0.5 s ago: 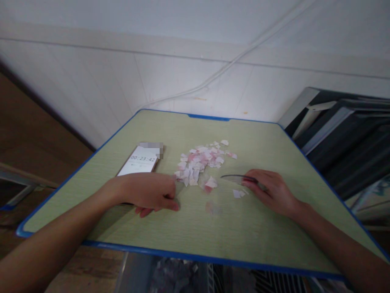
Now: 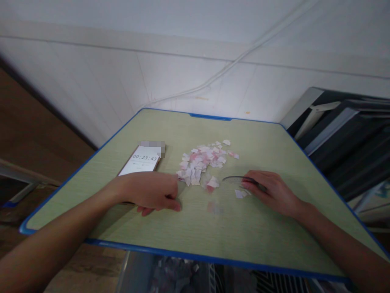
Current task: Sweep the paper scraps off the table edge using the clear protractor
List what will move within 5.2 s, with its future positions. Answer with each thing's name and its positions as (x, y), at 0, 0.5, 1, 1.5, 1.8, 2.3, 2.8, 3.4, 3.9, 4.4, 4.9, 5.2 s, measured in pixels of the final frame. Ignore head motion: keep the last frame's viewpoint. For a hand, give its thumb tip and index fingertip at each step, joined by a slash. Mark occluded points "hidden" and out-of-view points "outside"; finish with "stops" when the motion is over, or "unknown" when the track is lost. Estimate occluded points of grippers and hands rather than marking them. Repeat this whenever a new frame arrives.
clear protractor: (238, 181) (239, 179) (242, 186) (242, 182) (239, 188) (236, 178) (235, 197) (237, 183) (235, 189) (236, 191) (243, 179) (240, 178)
squarish white paper scrap: (239, 195) (239, 195) (239, 194) (250, 204) stops
oblong white paper scrap: (213, 183) (213, 183) (213, 183) (213, 183) (213, 183) (213, 183) (211, 194) (214, 186) (214, 186) (216, 192) (223, 180) (222, 178)
right hand: (243, 182)/(244, 188) (245, 180)/(246, 186) (249, 186)/(254, 195) (248, 183)/(249, 188) (243, 185)/(246, 192) (240, 179)/(243, 188) (238, 192)/(244, 199) (242, 184)/(243, 191) (241, 185)/(243, 193) (240, 189)/(244, 196) (247, 177)/(253, 188) (246, 177)/(250, 187)

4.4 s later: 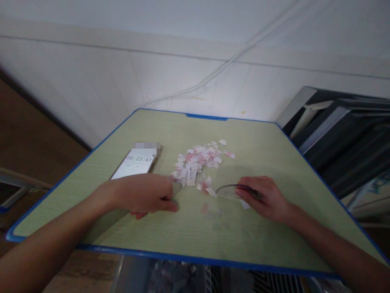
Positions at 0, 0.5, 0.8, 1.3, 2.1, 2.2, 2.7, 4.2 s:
clear protractor: (232, 191) (239, 179) (236, 178) (231, 183) (231, 181) (231, 181) (231, 184) (230, 185)
oblong white paper scrap: (211, 192) (219, 180) stops
right hand: (236, 189)/(240, 196) (243, 177)/(248, 187) (241, 177)/(246, 186) (235, 181)/(237, 188) (238, 181)/(240, 187) (238, 181)/(239, 187) (237, 182)/(238, 189) (236, 184)/(236, 191)

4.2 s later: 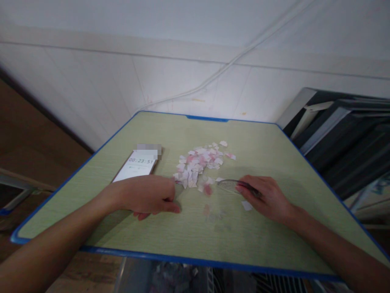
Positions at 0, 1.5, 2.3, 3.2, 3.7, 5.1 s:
oblong white paper scrap: (220, 180) (219, 184) (219, 187) (219, 194) stops
left hand: (181, 209)/(151, 216) (181, 208)/(151, 217) (181, 209)/(151, 217) (181, 209)/(151, 216) (181, 209)/(152, 216) (181, 207)/(160, 215)
right hand: (237, 186)/(238, 192) (242, 179)/(246, 188) (242, 180)/(249, 190) stops

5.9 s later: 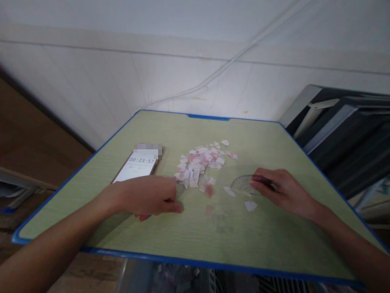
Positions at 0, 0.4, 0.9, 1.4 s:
clear protractor: (245, 184) (249, 189) (259, 183) (235, 187)
oblong white paper scrap: (230, 191) (234, 190) (247, 191) hidden
right hand: (251, 182)/(260, 193) (254, 184)/(263, 194) (260, 178)/(272, 189) (240, 183)/(247, 192)

